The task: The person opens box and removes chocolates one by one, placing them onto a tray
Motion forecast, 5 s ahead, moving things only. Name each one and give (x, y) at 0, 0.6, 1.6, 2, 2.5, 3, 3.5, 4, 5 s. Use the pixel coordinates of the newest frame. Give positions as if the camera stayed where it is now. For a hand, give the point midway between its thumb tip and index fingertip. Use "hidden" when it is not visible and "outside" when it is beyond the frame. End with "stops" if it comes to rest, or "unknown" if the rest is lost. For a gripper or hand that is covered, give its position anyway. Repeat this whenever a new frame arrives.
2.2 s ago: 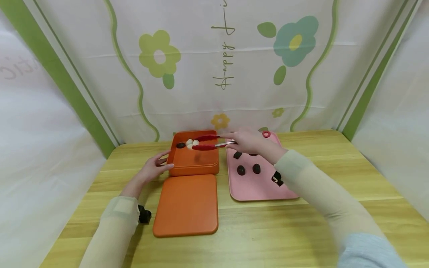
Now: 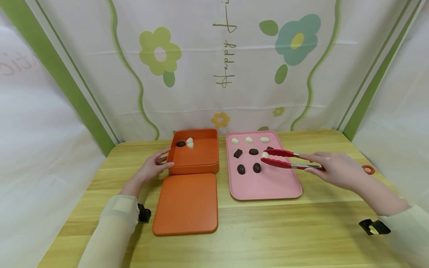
red-tipped metal tongs: (294, 160) (301, 167) (299, 163) (285, 155) (258, 146) (238, 140) (221, 140) (211, 141) (206, 145)
round white chocolate: (265, 155) (274, 162) stops
right hand: (304, 166) (312, 172) (309, 169) (296, 161) (267, 149) (245, 142) (226, 141) (216, 142) (210, 145)

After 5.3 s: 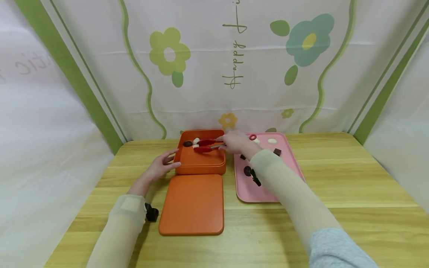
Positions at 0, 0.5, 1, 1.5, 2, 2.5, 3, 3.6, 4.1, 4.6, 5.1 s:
red-tipped metal tongs: (214, 145) (217, 141) (227, 138) (237, 140) (258, 149) (277, 168) (288, 183) (283, 188) (283, 188) (282, 181) (272, 170)
heart-shaped white chocolate: (196, 146) (197, 142) (204, 138) (210, 140) (229, 145) (246, 163) (255, 178) (251, 185) stops
right hand: (217, 146) (221, 143) (232, 141) (246, 144) (269, 153) (287, 173) (301, 189) (294, 194) (294, 193) (294, 186) (283, 175)

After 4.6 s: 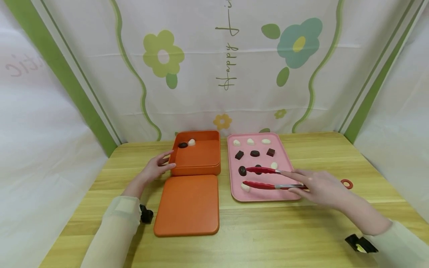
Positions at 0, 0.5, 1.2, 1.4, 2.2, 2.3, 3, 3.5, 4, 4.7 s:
red-tipped metal tongs: (275, 179) (265, 169) (240, 152) (233, 150) (217, 141) (215, 140) (205, 141) stops
right hand: (286, 184) (276, 174) (250, 155) (241, 152) (221, 143) (220, 141) (210, 142) stops

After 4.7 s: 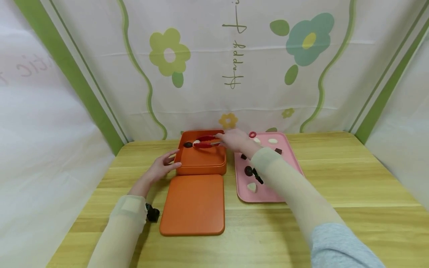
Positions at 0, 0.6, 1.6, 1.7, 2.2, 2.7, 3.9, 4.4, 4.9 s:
red-tipped metal tongs: (212, 141) (214, 139) (244, 146) (250, 148) (271, 162) (289, 170) (301, 189) (301, 187) (287, 170)
shell-shaped white chocolate: (196, 142) (195, 141) (218, 145) (222, 147) (242, 160) (259, 166) (269, 185) stops
right hand: (218, 143) (221, 141) (254, 149) (260, 152) (282, 168) (301, 177) (315, 196) (314, 194) (300, 177)

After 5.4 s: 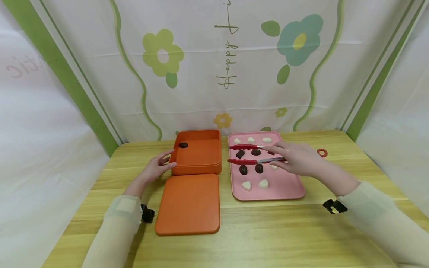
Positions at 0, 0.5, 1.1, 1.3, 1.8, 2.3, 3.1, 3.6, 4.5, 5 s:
red-tipped metal tongs: (257, 155) (241, 147) (223, 144) (218, 143) (209, 142) (203, 143) (198, 142) (197, 144) (201, 143) (207, 141)
right hand: (268, 159) (250, 151) (230, 146) (224, 145) (215, 144) (207, 144) (204, 144) (202, 145) (204, 145) (213, 143)

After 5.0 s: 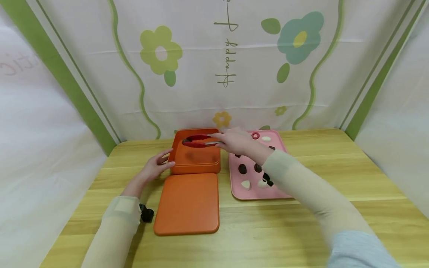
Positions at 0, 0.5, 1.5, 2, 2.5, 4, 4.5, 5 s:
red-tipped metal tongs: (206, 141) (218, 143) (267, 155) (284, 162) (303, 167) (313, 186) (314, 175) (311, 165)
oval dark chocolate: (187, 141) (194, 144) (236, 151) (253, 156) (271, 159) (281, 179) stops
right hand: (212, 143) (227, 146) (279, 161) (297, 169) (317, 175) (327, 192) (327, 184) (321, 174)

